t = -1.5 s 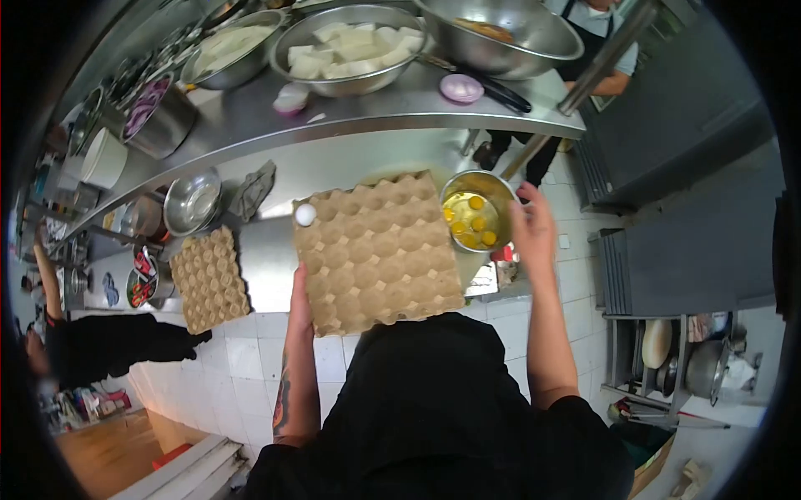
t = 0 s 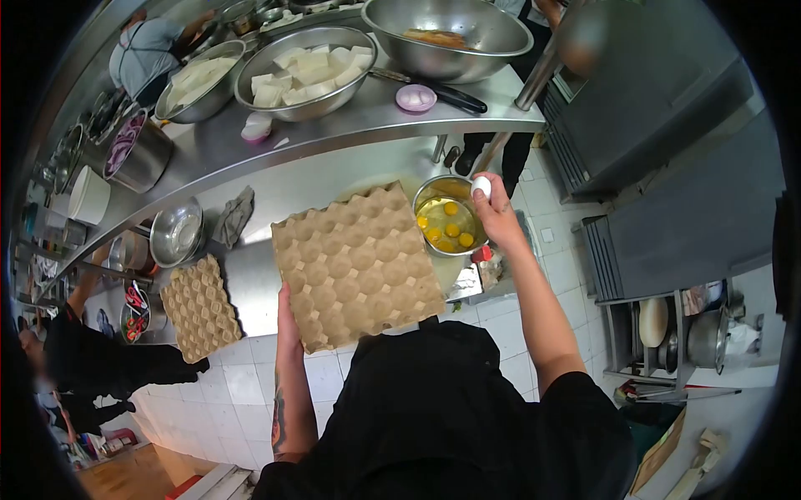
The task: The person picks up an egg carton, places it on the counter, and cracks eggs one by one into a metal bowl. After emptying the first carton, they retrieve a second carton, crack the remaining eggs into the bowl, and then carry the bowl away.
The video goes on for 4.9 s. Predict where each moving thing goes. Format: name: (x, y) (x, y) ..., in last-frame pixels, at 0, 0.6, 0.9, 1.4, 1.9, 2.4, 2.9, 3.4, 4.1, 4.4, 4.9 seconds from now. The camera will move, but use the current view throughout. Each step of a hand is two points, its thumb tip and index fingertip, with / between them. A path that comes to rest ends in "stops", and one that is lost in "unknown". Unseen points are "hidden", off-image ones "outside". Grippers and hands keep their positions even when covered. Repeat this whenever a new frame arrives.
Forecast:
empty cardboard egg tray: (357, 266) (357, 266) (356, 267) (348, 260) (300, 270) (197, 334) (192, 317) stops
white egg: (481, 187) (526, 193) hidden hidden hidden hidden hidden hidden hidden hidden hidden
white egg: hidden hidden hidden hidden (414, 304) (414, 304) (414, 304) (429, 292) (504, 188) (472, 195) (463, 198)
left hand: (284, 278)/(304, 269) (284, 280)/(304, 271) (280, 282)/(296, 274) (281, 286)/(290, 295) (242, 308)/(257, 312) (166, 362)/(176, 366) (217, 316)/(221, 301) (293, 304)/(298, 290) (302, 301)/(298, 289) stops
right hand: (475, 186)/(476, 175) (511, 193)/(520, 181) (519, 229)/(519, 222) (441, 273)/(433, 262) (414, 290)/(405, 269) (414, 289)/(404, 269) (419, 290)/(409, 271) (433, 298)/(433, 277) (508, 178)/(499, 170) (468, 192)/(469, 183) (464, 202)/(467, 189)

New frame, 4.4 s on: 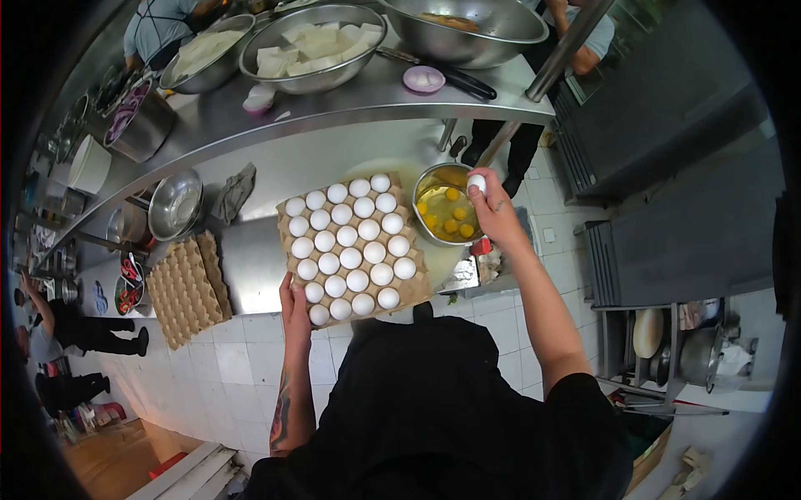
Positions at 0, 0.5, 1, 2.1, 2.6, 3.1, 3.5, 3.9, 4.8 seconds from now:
white egg: (404, 267) (404, 267) (404, 267) (436, 242) (502, 161) (480, 180) (464, 188) hidden hidden
white egg: (388, 297) (388, 297) (388, 297) (388, 297) (388, 297) (388, 297) (388, 297) (388, 297) (522, 172)
white egg: (319, 314) (319, 314) (319, 314) (319, 314) (319, 314) (319, 314) (319, 314) (319, 314) (291, 325)
left hand: (295, 281)/(291, 269) (295, 281)/(292, 269) (296, 280)/(290, 269) (290, 279)/(292, 263) (290, 276)/(293, 262) (291, 277)/(292, 262) (295, 281)/(293, 265) (309, 298)/(287, 274) (307, 312)/(301, 295)
right hand: (472, 182)/(473, 172) (466, 191)/(471, 179) (443, 256)/(441, 231) (434, 250)/(430, 221) (509, 152)/(501, 148) (473, 178)/(473, 169) (462, 196)/(465, 180) (497, 233)/(502, 216) (529, 167)/(524, 157)

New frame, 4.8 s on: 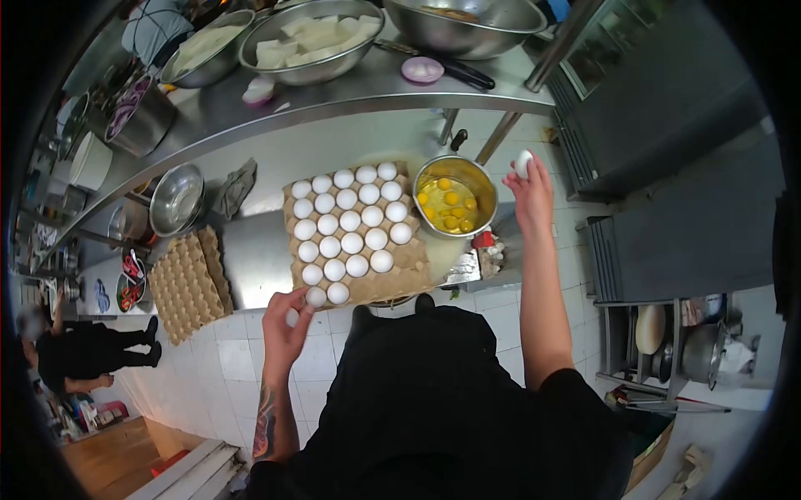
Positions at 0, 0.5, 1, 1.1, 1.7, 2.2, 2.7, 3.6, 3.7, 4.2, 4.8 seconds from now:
white egg: (523, 164) (493, 172) (488, 177) (534, 186) hidden hidden hidden hidden hidden hidden hidden
white egg: (292, 317) (291, 307) (336, 268) (341, 264) (316, 282) (311, 296) (306, 311) (306, 307) (314, 299) (422, 226) (383, 252)
white egg: (315, 296) (307, 295) (364, 252) (368, 247) (331, 290) (276, 271) (303, 280) (297, 276) (307, 268) (463, 204) (509, 152)
white egg: (338, 292) (338, 292) hidden hidden hidden hidden (491, 182) (463, 163) (455, 167) hidden hidden
left hand: (307, 304)/(301, 287) (315, 305)/(304, 283) (362, 266)/(354, 237) (362, 256)/(364, 234) (339, 306)/(332, 281) (286, 274)/(284, 256) (300, 280)/(294, 262) (297, 276)/(293, 256) (303, 267)/(304, 246) (447, 206)/(444, 199) (390, 216)/(401, 213)
right hand: (529, 159)/(524, 149) (489, 168)/(485, 162) (485, 183)/(493, 168) (519, 188)/(527, 175) (385, 267)/(378, 248) (342, 305)/(331, 290) (484, 190)/(484, 173) (461, 166)/(467, 151) (456, 170)/(463, 155) (522, 200)/(533, 173) (508, 144)/(503, 141)

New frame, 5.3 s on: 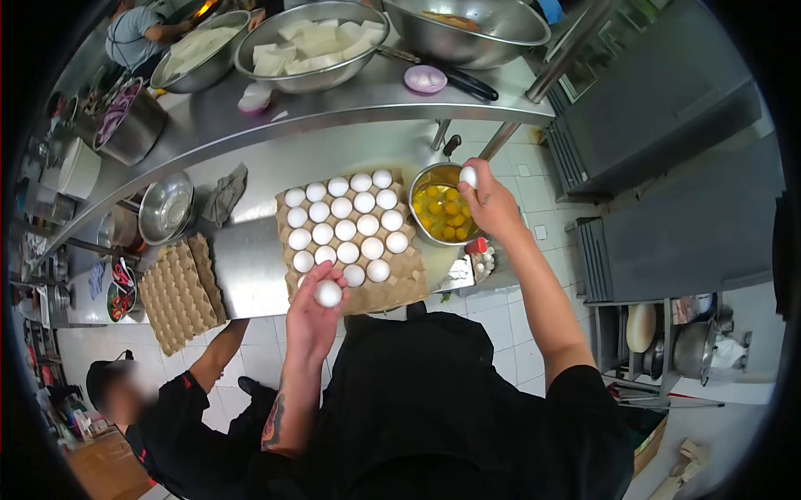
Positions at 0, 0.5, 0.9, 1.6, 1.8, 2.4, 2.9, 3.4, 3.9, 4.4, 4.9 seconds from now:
white egg: (328, 294) (427, 235) (510, 178) (476, 176) (454, 186) hidden hidden hidden hidden hidden hidden
white egg: (377, 270) (377, 270) (377, 270) (377, 270) (377, 270) (377, 270) (377, 271) (519, 158) (484, 175) (481, 177) hidden
white egg: (308, 284) (308, 284) (308, 284) (308, 284) (308, 284) (308, 284) (307, 287) (312, 298) (316, 292) (346, 273) (437, 236)
white egg: (330, 279) (330, 279) (330, 279) (330, 279) (330, 279) (330, 279) (330, 279) (331, 280) (330, 280) (372, 261) (476, 219)
left hand: (313, 271)/(330, 261) (426, 238)/(426, 215) (442, 223)/(431, 200) (269, 288)/(268, 270) (272, 291)/(267, 275) (297, 287)/(285, 276) (305, 297)/(307, 275) (325, 289)/(325, 269) (332, 291)/(327, 267) (369, 264)/(366, 249) (464, 227)/(455, 226)
right hand: (462, 181)/(469, 165) (517, 207)/(528, 180) (507, 176)/(503, 166) (467, 176)/(470, 162) (451, 186)/(456, 167) (533, 211)/(542, 196) (379, 284)/(369, 261) (523, 150)/(514, 144) (484, 168)/(480, 162) (474, 184)/(485, 170) (481, 225)/(481, 196)

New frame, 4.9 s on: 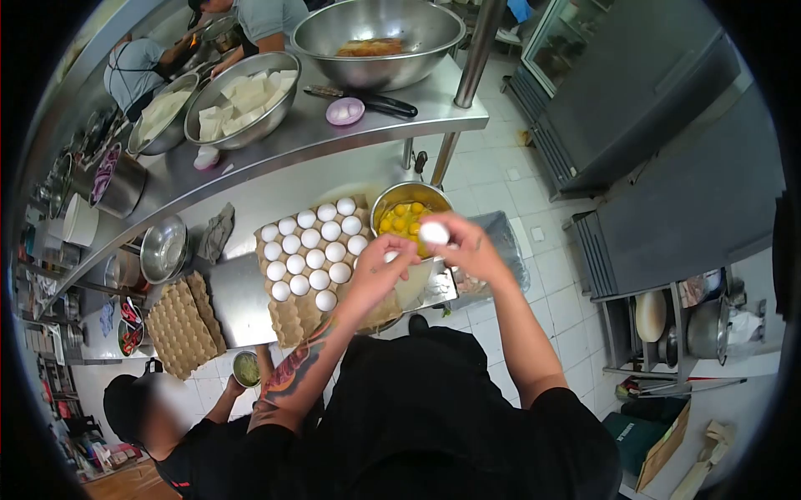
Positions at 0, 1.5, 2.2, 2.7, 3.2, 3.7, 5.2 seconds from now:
white egg: (392, 256) (335, 298) (473, 169) (437, 190) (408, 205) hidden hidden
white egg: (434, 234) (474, 186) hidden hidden hidden hidden hidden
white egg: (363, 265) (363, 265) (363, 265) (363, 265) (363, 265) (363, 265) (417, 196)
left hand: (413, 244)/(409, 244) (333, 274)/(345, 268) (361, 240)/(379, 225) (293, 311)/(311, 292) (290, 329)/(291, 305) (322, 313)/(325, 289) (323, 292)/(316, 270)
right hand: (434, 240)/(430, 212) (458, 193)/(465, 177) (461, 166)/(459, 158) (429, 188)/(429, 179) (406, 209)/(408, 192) (423, 237)/(427, 215) (416, 198)/(417, 181)

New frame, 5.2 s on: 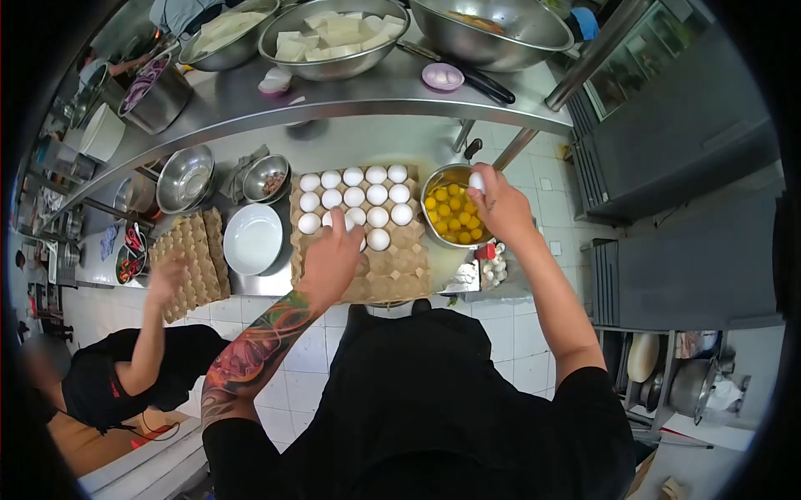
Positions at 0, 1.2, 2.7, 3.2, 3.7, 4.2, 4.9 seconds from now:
white egg: hidden (352, 280) (513, 164) (484, 185) (551, 207) hidden hidden
white egg: (358, 241) (521, 177) hidden hidden hidden hidden hidden
white egg: hidden (369, 261) (367, 258) (342, 254) (319, 250) (290, 264) hidden
white egg: (332, 242) (332, 242) (332, 242) (333, 242) (332, 244) (292, 238) hidden
white egg: (378, 239) (378, 239) (378, 239) (378, 239) (378, 239) (385, 239) (519, 179)
left hand: (358, 256)/(357, 231) (369, 252)/(378, 253) (390, 241)/(391, 222) (327, 263)/(331, 241) (334, 256)/(334, 234) (293, 234)/(295, 224) (308, 236)/(308, 210)
right hand: (477, 184)/(482, 167) (518, 170)/(515, 162) (520, 156)/(516, 153) (481, 183)/(489, 170) (545, 203)/(552, 192) (391, 246)/(383, 222) (514, 177)/(515, 164)

